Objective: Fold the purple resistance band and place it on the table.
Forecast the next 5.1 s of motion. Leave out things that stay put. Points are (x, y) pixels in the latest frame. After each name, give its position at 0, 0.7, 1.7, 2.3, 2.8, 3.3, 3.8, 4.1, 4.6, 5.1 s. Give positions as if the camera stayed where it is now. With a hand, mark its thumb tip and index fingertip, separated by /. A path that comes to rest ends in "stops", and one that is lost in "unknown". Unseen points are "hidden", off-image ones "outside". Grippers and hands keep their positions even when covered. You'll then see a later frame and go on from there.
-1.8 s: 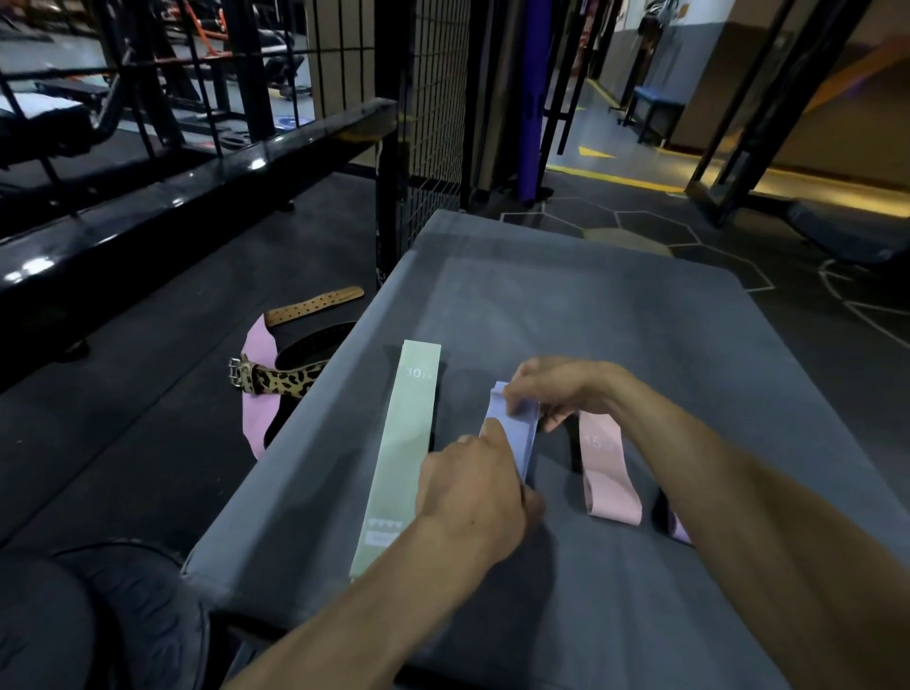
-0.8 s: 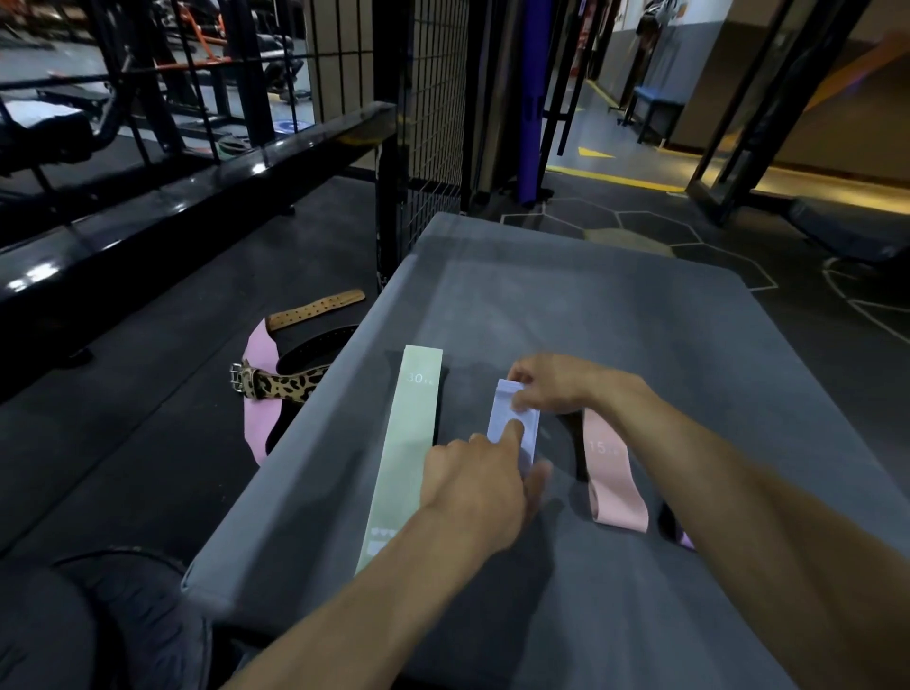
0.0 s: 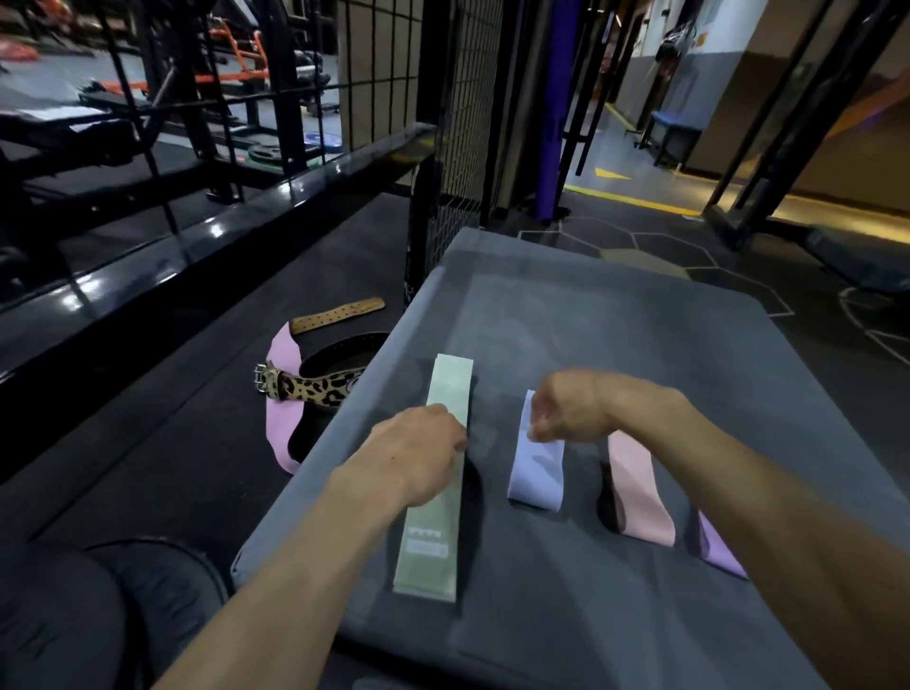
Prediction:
mint green resistance band: (445, 487) (440, 476) (440, 471) (458, 602) (451, 588) (440, 491) (434, 453) (441, 447) (449, 438) (441, 446)
left hand: (441, 443)/(465, 444) (431, 453)/(461, 440) (414, 425)/(439, 418) (478, 488)/(444, 449) (473, 478)/(445, 453) (416, 488)/(428, 493) (435, 438)/(418, 468) (446, 449)/(413, 439) (495, 472)/(433, 428) (435, 482)/(406, 445)
right hand: (533, 432)/(548, 433) (456, 375)/(455, 373) (458, 580)/(447, 553) (447, 689)/outside outside (448, 456)/(446, 427) (435, 415)/(433, 399) (440, 412)/(438, 393) (441, 416)/(455, 405) (435, 419)/(441, 425)

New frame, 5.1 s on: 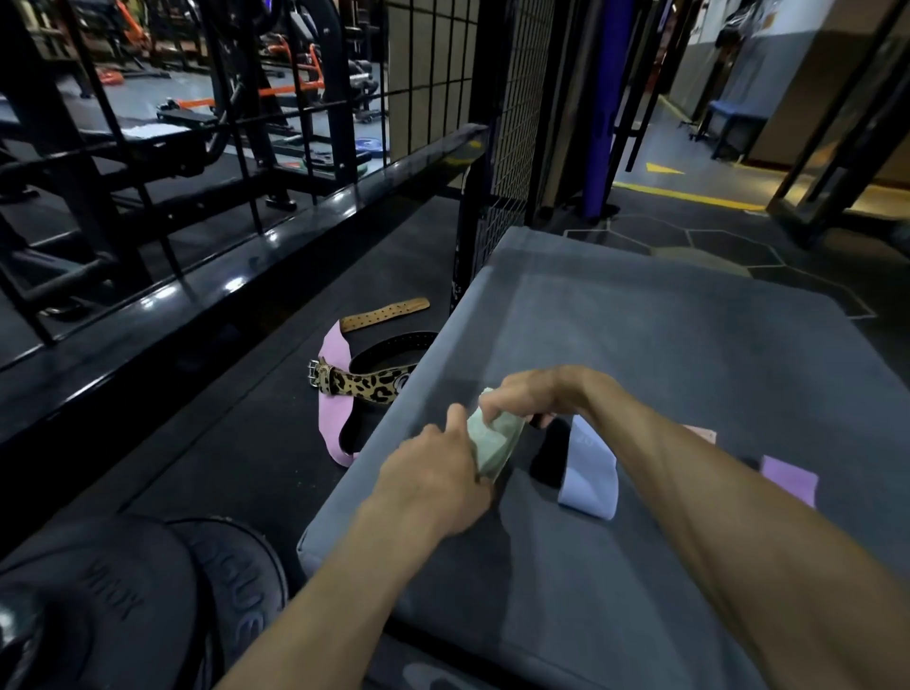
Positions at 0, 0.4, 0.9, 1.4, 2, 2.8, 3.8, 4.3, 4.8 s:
mint green resistance band: (493, 440) (490, 434) (505, 416) (505, 414) (506, 414) (504, 420) (513, 413) (495, 417) (495, 417)
left hand: (486, 476)/(457, 438) (485, 470)/(455, 429) (513, 450)/(491, 397) (515, 449)/(491, 413) (513, 448)/(492, 411) (495, 421)/(489, 420) (497, 454)/(514, 418) (702, 519)/(713, 502) (711, 526)/(718, 514)
right hand: (484, 415)/(489, 422) (493, 411)/(493, 414) (502, 394)/(498, 387) (501, 396)/(511, 380) (504, 396)/(515, 390) (506, 398)/(514, 391) (675, 479)/(659, 454) (828, 589)/(857, 631) (829, 572)/(831, 586)

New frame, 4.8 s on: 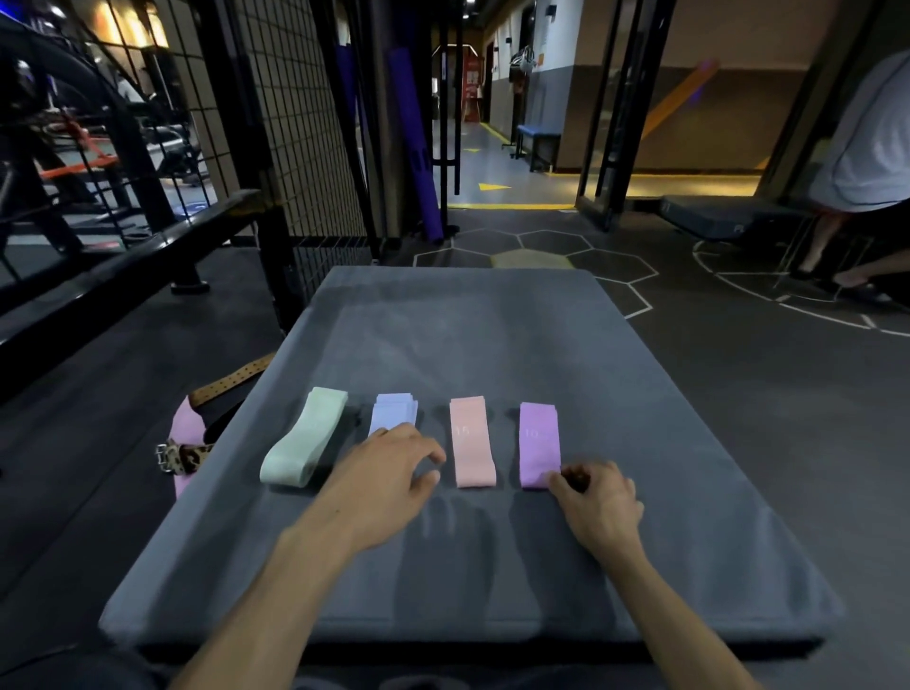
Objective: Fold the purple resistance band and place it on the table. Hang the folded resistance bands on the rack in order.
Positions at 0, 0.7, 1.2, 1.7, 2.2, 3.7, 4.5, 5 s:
purple resistance band: (539, 444) (538, 432) outside hidden hidden hidden hidden hidden
left hand: (436, 465)/(446, 455) (502, 452)/(508, 454) outside unknown
right hand: (551, 471)/(560, 481) (545, 449)/(545, 456) outside unknown

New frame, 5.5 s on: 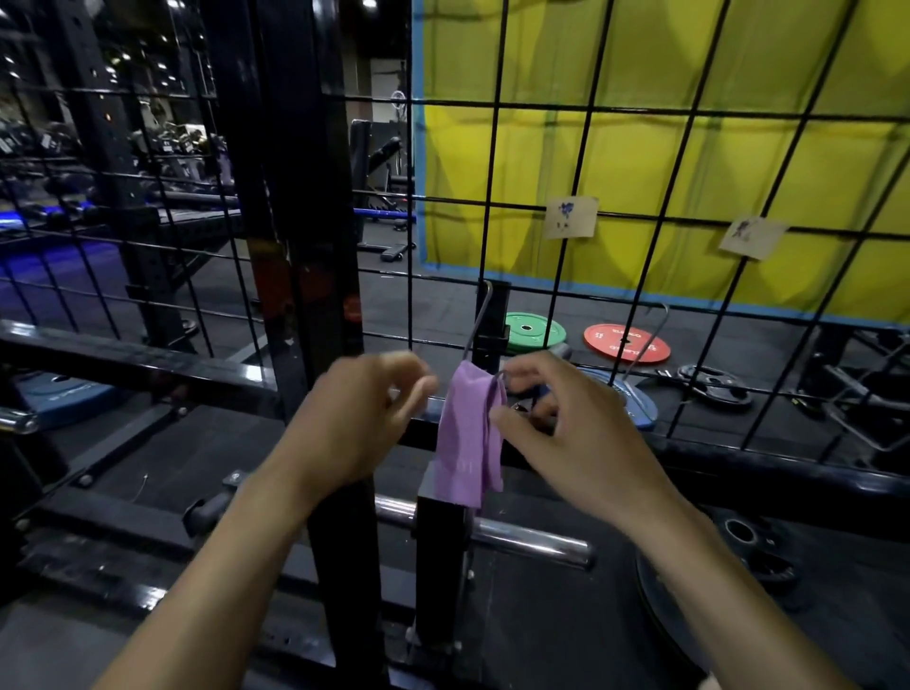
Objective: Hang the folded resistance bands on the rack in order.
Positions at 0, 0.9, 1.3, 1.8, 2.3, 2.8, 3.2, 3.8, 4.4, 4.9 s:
purple resistance band: (468, 432) (467, 434) (472, 435) (486, 443) (506, 427) stops
left hand: (434, 384)/(436, 394) (473, 337)/(465, 344) (472, 341)/(465, 355) (473, 351)/(471, 363) (500, 361)/(503, 359) outside unknown
right hand: (501, 407)/(502, 378) (485, 397)/(485, 374) (496, 377)/(498, 369) (500, 389)/(505, 383) (568, 431)/(571, 406) outside unknown

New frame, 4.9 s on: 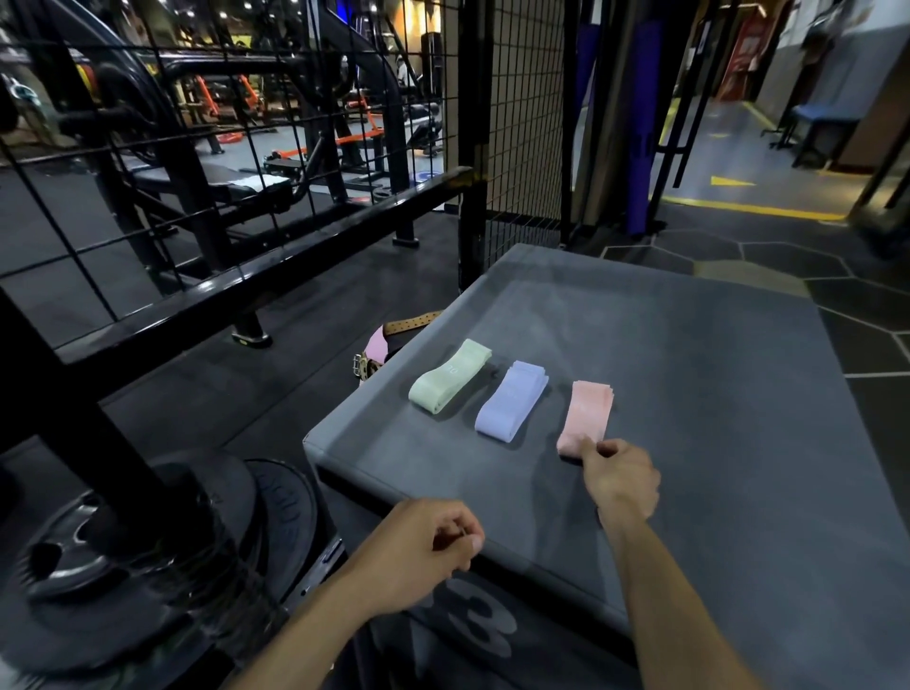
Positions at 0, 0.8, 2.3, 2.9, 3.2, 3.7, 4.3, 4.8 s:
pink resistance band: (586, 417) outside hidden hidden hidden hidden hidden hidden
left hand: (476, 540)/(477, 548) outside unknown
right hand: (584, 433)/(591, 445) outside unknown

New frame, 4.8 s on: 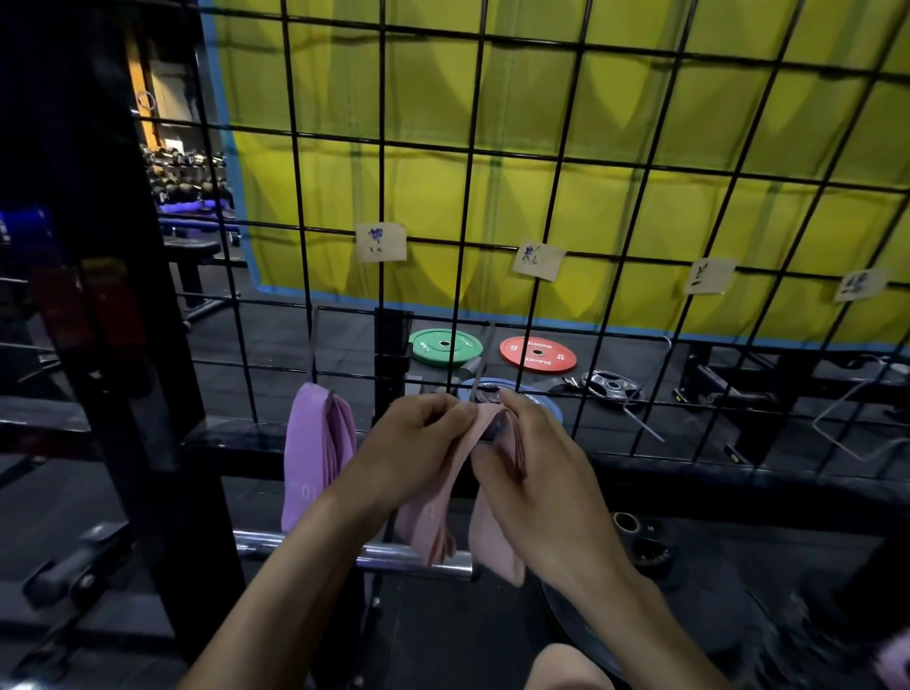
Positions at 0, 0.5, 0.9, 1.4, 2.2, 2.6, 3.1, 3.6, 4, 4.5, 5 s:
light blue resistance band: outside outside outside outside outside outside outside outside outside outside (786, 634)
pink resistance band: (458, 477) (448, 484) (463, 480) (466, 487) (462, 457) (431, 478) stops
left hand: (469, 399)/(482, 433) (464, 402)/(483, 410) (459, 402)/(477, 444) (457, 435)/(461, 459) (475, 528)/(434, 525) outside outside outside outside outside (812, 569)/(766, 614)
right hand: (482, 440)/(497, 376) (506, 457)/(495, 418) (508, 448)/(493, 464) (484, 461)/(465, 465) (546, 512)/(562, 522) outside outside outside outside outside (841, 610)/(845, 624)

